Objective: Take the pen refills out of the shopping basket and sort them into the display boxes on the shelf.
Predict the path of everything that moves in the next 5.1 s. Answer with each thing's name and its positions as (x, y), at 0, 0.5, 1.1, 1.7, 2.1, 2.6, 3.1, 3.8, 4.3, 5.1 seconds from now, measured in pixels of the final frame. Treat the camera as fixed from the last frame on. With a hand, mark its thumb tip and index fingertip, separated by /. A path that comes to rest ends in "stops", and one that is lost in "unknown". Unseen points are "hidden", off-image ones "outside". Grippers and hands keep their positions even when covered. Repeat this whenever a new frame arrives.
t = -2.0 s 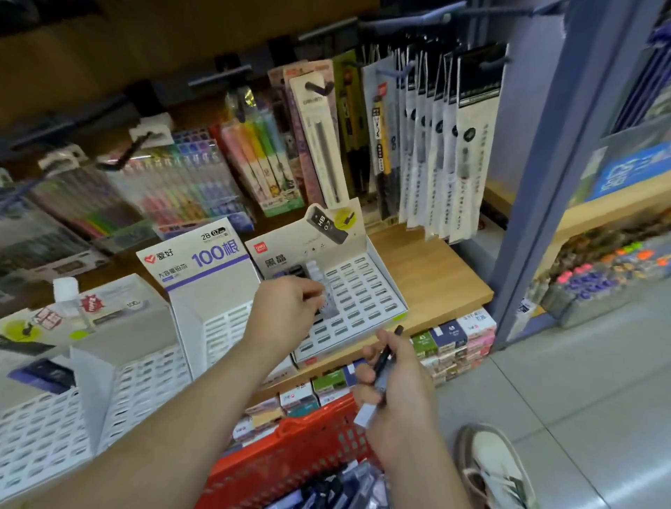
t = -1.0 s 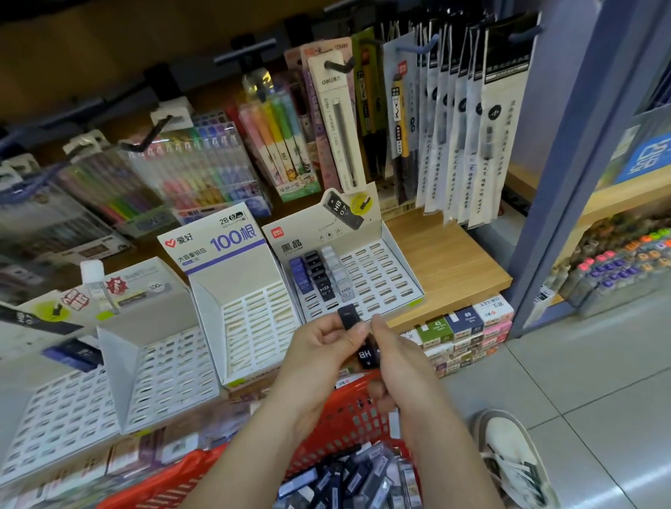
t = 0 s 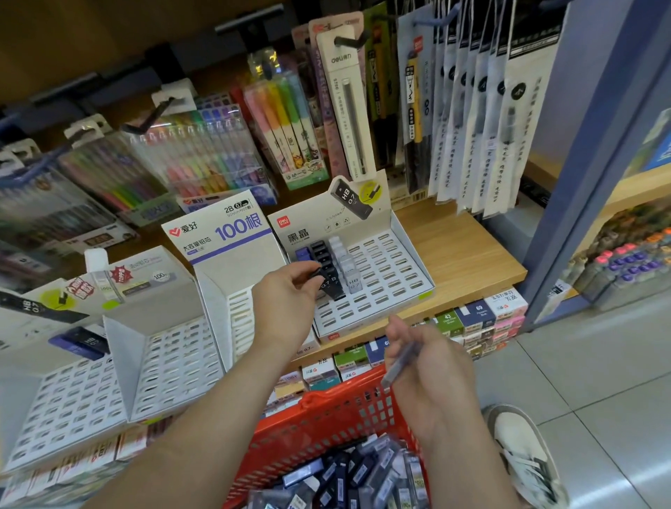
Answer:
pale lavender HB refill case: (402, 363) (401, 355) (287, 309) (14, 377) (80, 347) (118, 337) (110, 338) (102, 338) stops
left hand: (319, 274)/(319, 259) (328, 277)/(333, 263) (256, 303)/(264, 304) outside (28, 346)/(37, 345) (71, 337)/(90, 328) (60, 339)/(75, 321) outside outside outside
right hand: (399, 327)/(391, 324) (399, 325)/(398, 306) (305, 317)/(322, 316) (111, 423)/(103, 391) (109, 422)/(93, 386) (122, 419)/(108, 395) (139, 415)/(116, 393) outside/(403, 486) outside/(409, 468) outside

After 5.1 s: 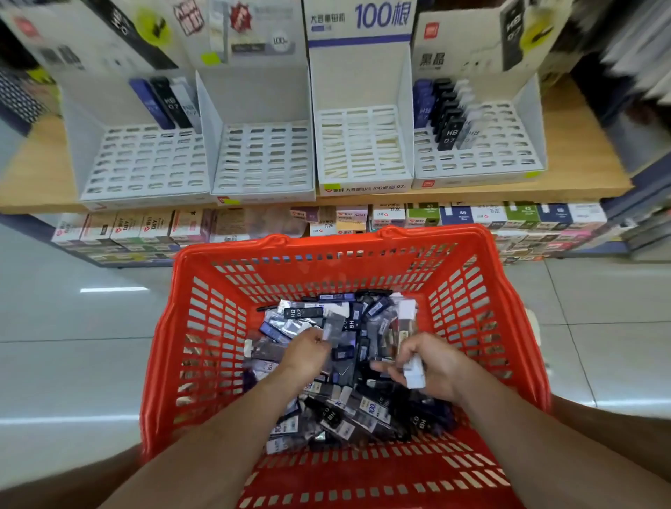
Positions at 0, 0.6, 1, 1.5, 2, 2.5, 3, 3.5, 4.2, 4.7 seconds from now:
clear refill case with purple 100 label: (331, 330) (396, 257) (422, 233) (359, 131) (333, 55) (334, 79) (334, 84) stops
white-capped refill case with yellow label: (406, 325) (438, 261) (499, 213) (510, 198) (426, 109) (418, 125) (413, 125) (418, 119) (379, 121) (286, 127)
white-capped refill case with yellow label: (411, 362) (440, 270) (484, 221) (479, 228) (421, 135) (412, 148) (409, 143) (427, 153) (404, 141) (320, 161)
white-capped refill case with yellow label: (392, 338) (447, 276) (496, 226) (499, 205) (431, 134) (421, 147) (416, 145) (438, 160) (419, 142) (330, 160)
left hand: (325, 343)/(328, 342) (386, 284)/(388, 281) (414, 221)/(425, 178) (329, 100)/(327, 96) (328, 39)/(332, 31) (332, 57)/(339, 46) (327, 54)/(332, 47) (401, 105)/(403, 108) (356, 116)/(360, 120) (272, 110)/(275, 121)
right hand: (399, 369)/(395, 346) (392, 263)/(393, 259) (418, 231)/(424, 228) (474, 170)/(452, 183) (396, 130)/(397, 124) (392, 146)/(393, 140) (389, 154)/(389, 151) (409, 131)/(392, 136) (367, 168)/(377, 161) (299, 167)/(314, 180)

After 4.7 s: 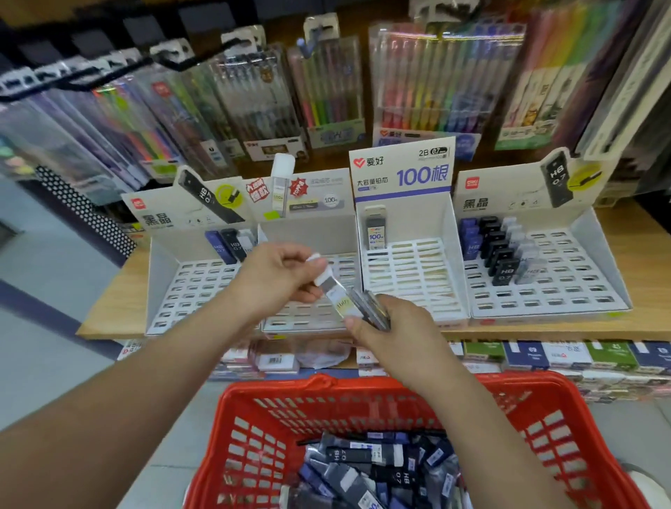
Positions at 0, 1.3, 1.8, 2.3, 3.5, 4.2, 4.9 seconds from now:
white-capped refill case with yellow label: (334, 289) (283, 243) stops
white-capped refill case with yellow label: (367, 310) (346, 322) (359, 324) (363, 287) (292, 248) (303, 242) (302, 247)
white-capped refill case with yellow label: (377, 309) (357, 323) (380, 331) (400, 281) (346, 326) (351, 310) (382, 294)
left hand: (322, 262)/(324, 271) (258, 235)/(277, 220) (335, 280)/(337, 273) (351, 304)/(351, 319) (275, 237)/(291, 224) (281, 236)/(300, 217) (359, 273)/(368, 262)
right hand: (346, 316)/(362, 328) (340, 327)/(334, 327) (344, 292)/(338, 308) (349, 283)/(358, 279) (344, 330)/(330, 303) (340, 312)/(328, 291) (380, 273)/(370, 270)

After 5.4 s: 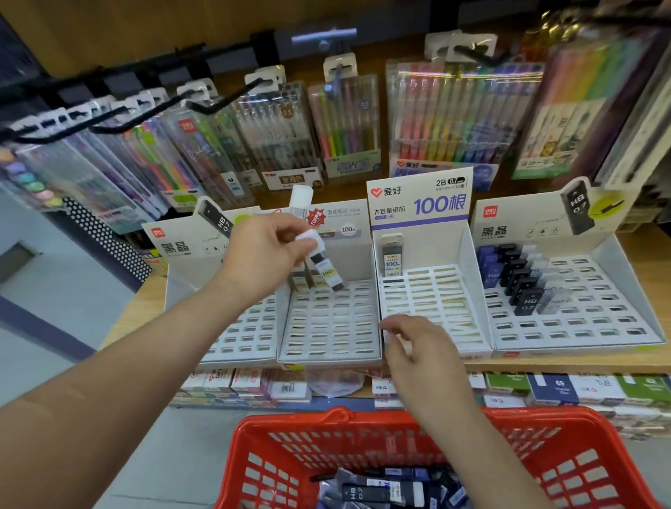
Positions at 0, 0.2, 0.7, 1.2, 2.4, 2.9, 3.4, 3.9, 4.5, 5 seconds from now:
white-capped refill case with yellow label: (321, 261) (322, 261) (336, 269) stops
clear refill case with purple 100 label: hidden hidden hidden hidden hidden hidden outside outside outside (455, 490)
left hand: (312, 239)/(314, 232) (318, 243)/(318, 236) (334, 255)/(336, 245) (328, 249)/(333, 243) outside outside outside outside/(427, 505) outside (424, 443)/(435, 430)
right hand: (389, 329)/(377, 319) (348, 371)/(332, 330) (353, 447)/(336, 386) (354, 405)/(334, 355) outside outside outside (427, 502)/(422, 498) outside (435, 434)/(399, 432)

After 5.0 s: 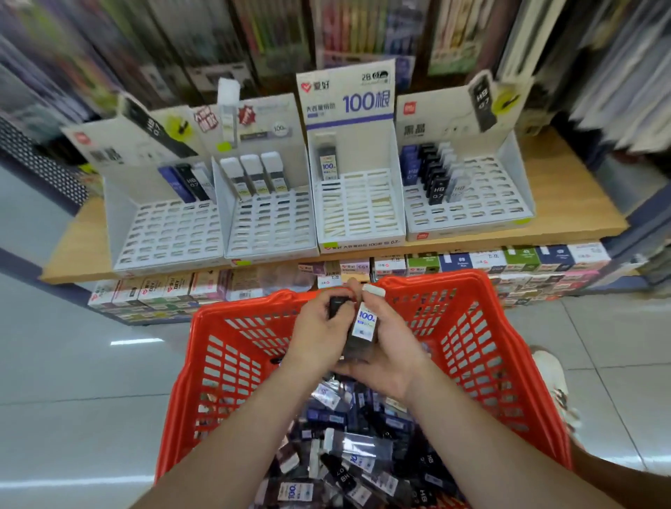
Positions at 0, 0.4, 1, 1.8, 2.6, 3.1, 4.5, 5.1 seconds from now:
clear refill case with purple 100 label: (365, 321) (356, 294) (348, 210) (349, 149) (353, 152) stops
pale lavender HB refill case: hidden hidden (379, 262) (382, 232) (382, 211) (357, 220) (458, 180) (468, 185)
black HB refill case: (339, 311) (356, 296) (392, 267) (392, 209) (394, 212) (379, 204) (522, 209) (510, 216)
black HB refill case: hidden hidden hidden (399, 210) (403, 210) (388, 202) (541, 213) (528, 219)
left hand: (349, 302)/(358, 293) (340, 252)/(342, 255) (319, 178)/(324, 171) (345, 130)/(351, 120) (340, 138)/(352, 122) (355, 210)/(356, 191) (456, 168)/(460, 158) (475, 172)/(481, 163)
right hand: (356, 293)/(328, 293) (332, 254)/(304, 271) (358, 235)/(341, 228) (374, 203)/(370, 196) (383, 194)/(368, 204) (362, 188)/(357, 207) (520, 208)/(510, 202) (510, 214)/(506, 204)

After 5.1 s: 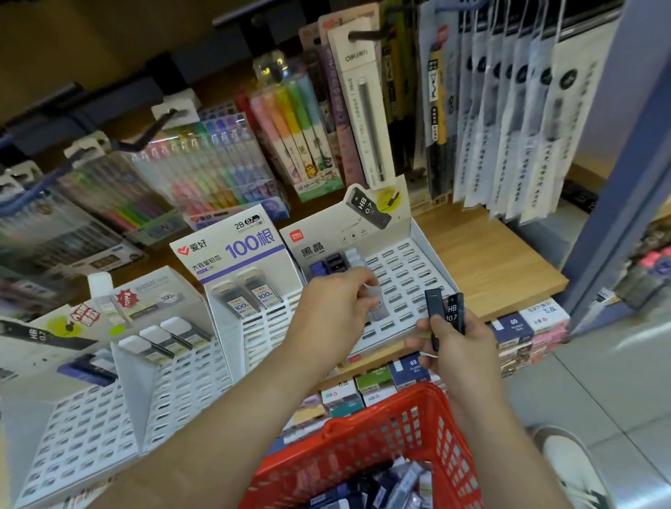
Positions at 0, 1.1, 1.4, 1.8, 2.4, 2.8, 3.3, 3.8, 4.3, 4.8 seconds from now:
black HB refill case: (435, 316) (389, 312) (392, 341) (364, 317) stops
black HB refill case: (454, 316) (437, 305) (424, 318) (436, 319) (442, 329) (421, 326) (376, 324) (357, 326) (364, 319) (375, 311)
left hand: (376, 288)/(380, 274) (366, 315)/(360, 307) (382, 341)/(382, 317) (339, 298)/(336, 292) (337, 312)/(348, 295) (351, 310)/(358, 303) (355, 314)/(357, 301) (349, 316)/(356, 302) (356, 318)/(363, 297) outside
right hand: (434, 314)/(426, 304) (394, 318)/(397, 328) (392, 319)/(380, 335) (416, 302)/(397, 305) (437, 310)/(417, 305) (421, 315)/(406, 319) (398, 318)/(393, 315) (410, 335)/(403, 307) (406, 337)/(395, 309) outside

